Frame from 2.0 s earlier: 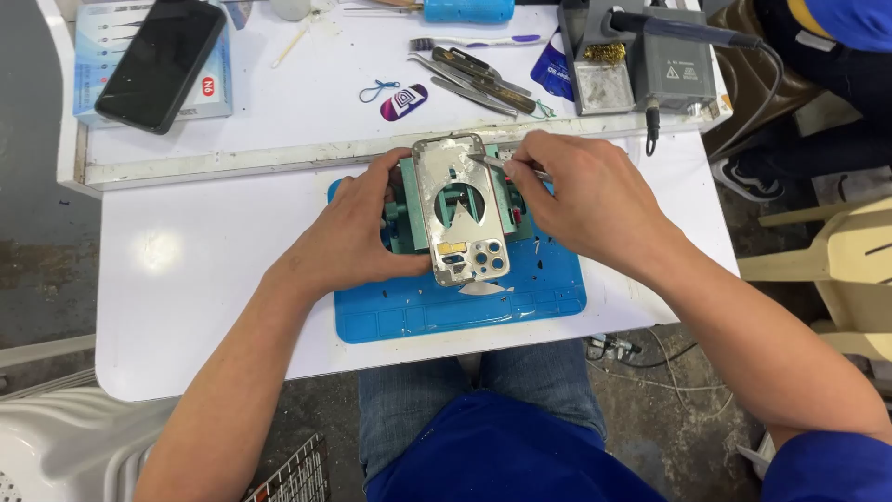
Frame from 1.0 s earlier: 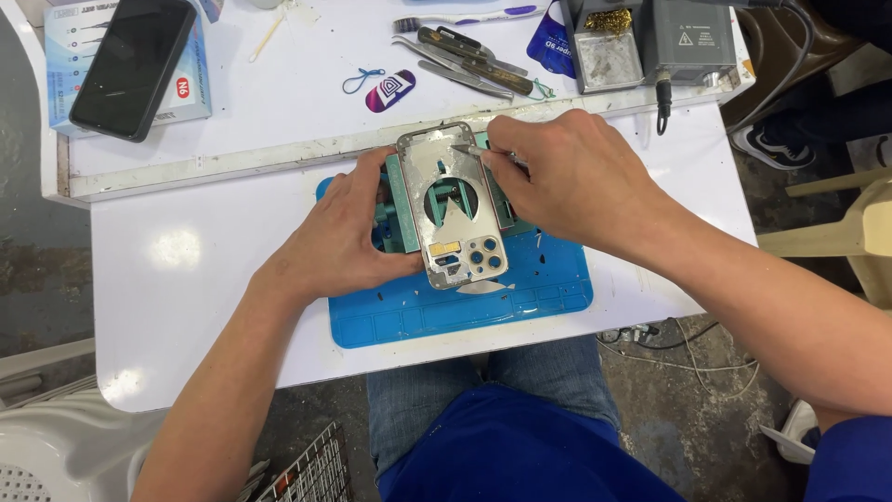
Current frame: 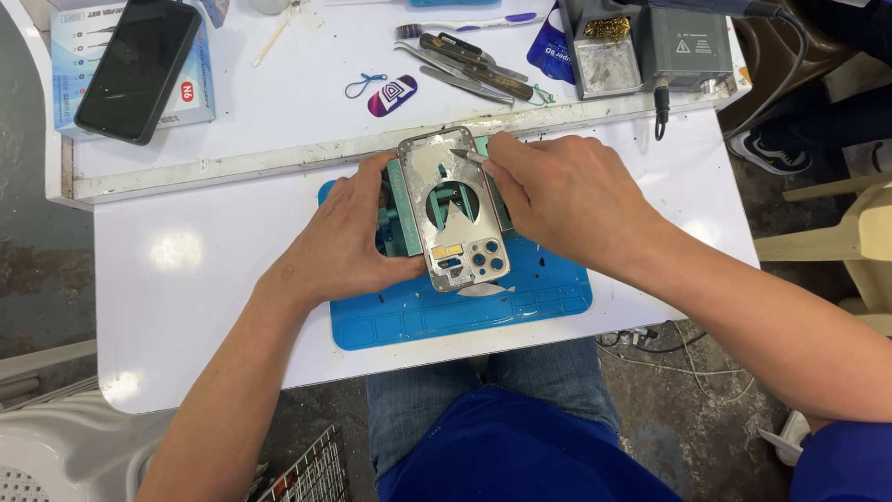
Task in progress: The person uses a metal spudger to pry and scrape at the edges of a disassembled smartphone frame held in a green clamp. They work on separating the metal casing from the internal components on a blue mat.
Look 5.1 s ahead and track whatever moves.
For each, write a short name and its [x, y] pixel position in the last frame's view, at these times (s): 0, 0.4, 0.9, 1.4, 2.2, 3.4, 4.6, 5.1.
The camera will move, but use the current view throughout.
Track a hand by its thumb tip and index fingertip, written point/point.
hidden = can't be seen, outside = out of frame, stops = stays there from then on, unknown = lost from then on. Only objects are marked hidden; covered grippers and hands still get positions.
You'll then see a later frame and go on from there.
metal spudger blade: [477, 158] [468, 156] [475, 161] [483, 166] [544, 120] [542, 119] [540, 118] [530, 121]
purple oval pry card: [392, 95] [392, 95] [392, 95] [392, 95] [393, 70] [381, 70] stops
left hand: [440, 264]/[404, 152] [437, 266]/[403, 156] [436, 263]/[402, 157] [438, 269]/[404, 160] [365, 128]/[399, 71] [368, 118]/[407, 112] [366, 122]/[365, 116] [347, 220]/[358, 216]
right hand: [506, 162]/[508, 183] [504, 174]/[501, 179] [508, 166]/[505, 169] [510, 172]/[506, 183] [560, 138]/[556, 130] [558, 132]/[551, 131] [558, 132]/[553, 129] [551, 134]/[547, 132]

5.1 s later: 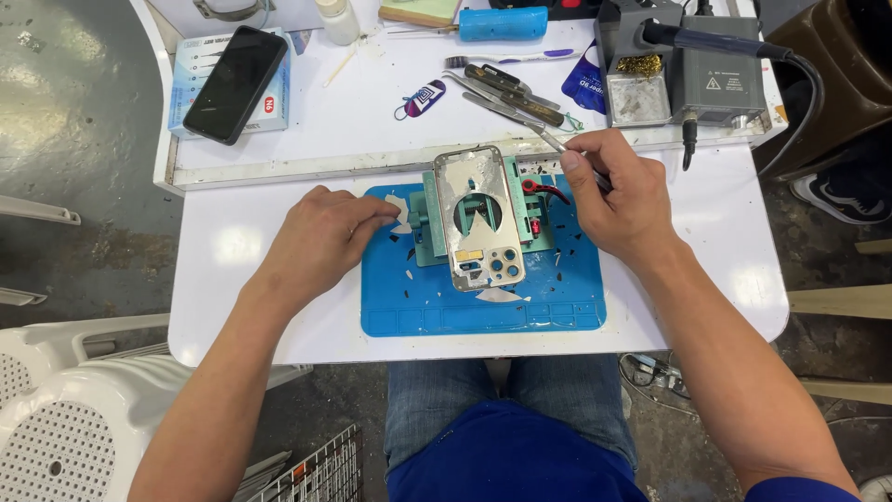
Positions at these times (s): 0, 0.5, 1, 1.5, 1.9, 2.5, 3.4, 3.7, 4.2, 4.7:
metal spudger blade: [555, 142] [549, 166] [510, 173] [502, 170] [501, 172] [499, 171] [498, 171] [496, 172] [487, 172] [487, 172]
left hand: [383, 217]/[393, 215] [430, 270]/[417, 176] [456, 271]/[431, 167] [458, 273]/[432, 175] stops
right hand: [572, 155]/[569, 153] [547, 164]/[543, 160] [525, 180]/[521, 183] [527, 170]/[527, 189] [525, 175]/[527, 197] [522, 176]/[522, 194] [523, 177]/[526, 192] [515, 170]/[521, 194] [506, 174]/[518, 199] [503, 170]/[517, 197]

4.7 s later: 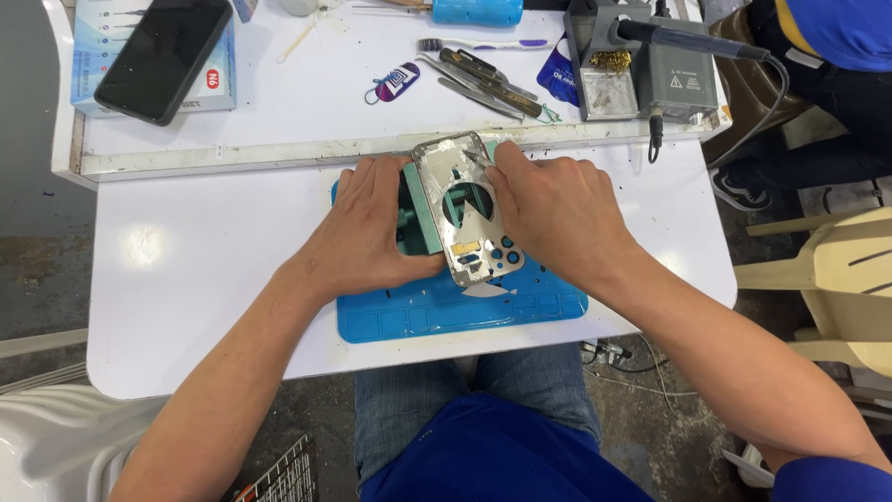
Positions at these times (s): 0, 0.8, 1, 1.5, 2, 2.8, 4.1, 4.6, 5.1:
right hand: [503, 163]/[515, 191] [512, 158]/[511, 181] [506, 166]/[510, 190] [517, 165]/[518, 192] [502, 167]/[510, 192] [509, 161]/[514, 187] [499, 164]/[509, 189] [501, 159]/[512, 182] [507, 155]/[504, 171]

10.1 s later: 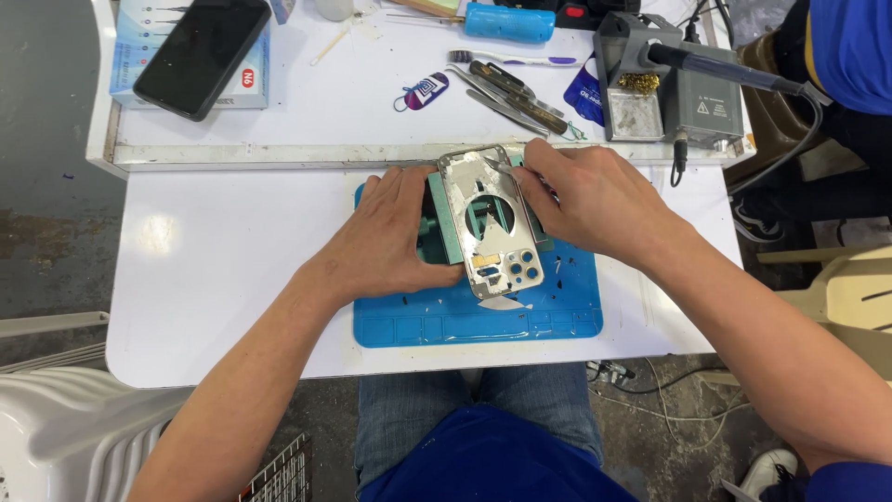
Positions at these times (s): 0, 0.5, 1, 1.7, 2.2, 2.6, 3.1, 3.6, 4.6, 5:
metal spudger blade: [509, 170] [530, 166] [513, 172] [510, 177] [512, 174] [513, 176] [511, 179] [513, 176] [512, 176] [520, 172]
right hand: [527, 173]/[538, 190] [541, 161]/[547, 182] [534, 174]/[541, 198] [529, 178]/[538, 205] [532, 175]/[537, 201] [532, 176]/[541, 206] [528, 177]/[539, 206] [533, 175]/[540, 204] [529, 174]/[538, 203] [542, 170]/[549, 192]

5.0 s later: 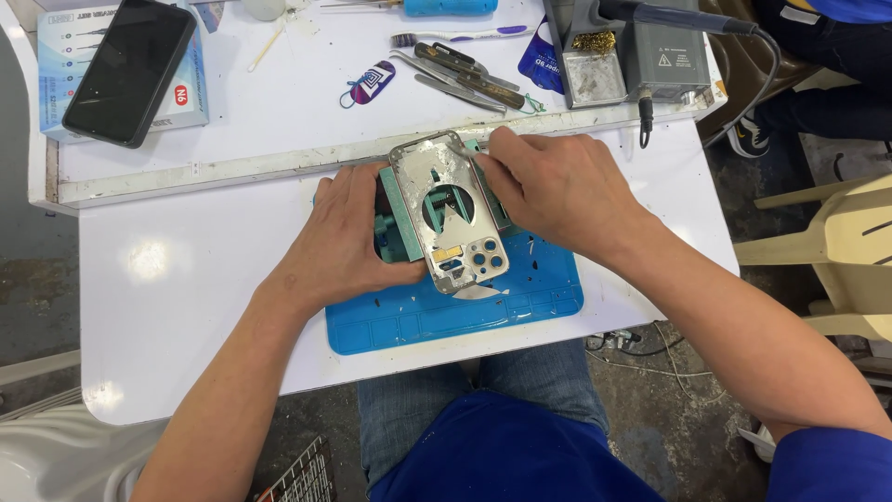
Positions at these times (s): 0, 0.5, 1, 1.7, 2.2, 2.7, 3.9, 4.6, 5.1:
metal spudger blade: [471, 156] [472, 161] [473, 184] [471, 177] [463, 177] [458, 178] [462, 176] [455, 176] [454, 175]
right hand: [493, 152]/[505, 173] [490, 158]/[500, 172] [496, 194]/[492, 192] [498, 182]/[492, 192] [500, 191]/[498, 201] [507, 195]/[486, 186] [514, 195]/[485, 179] [505, 193]/[510, 201] [517, 191]/[517, 201]

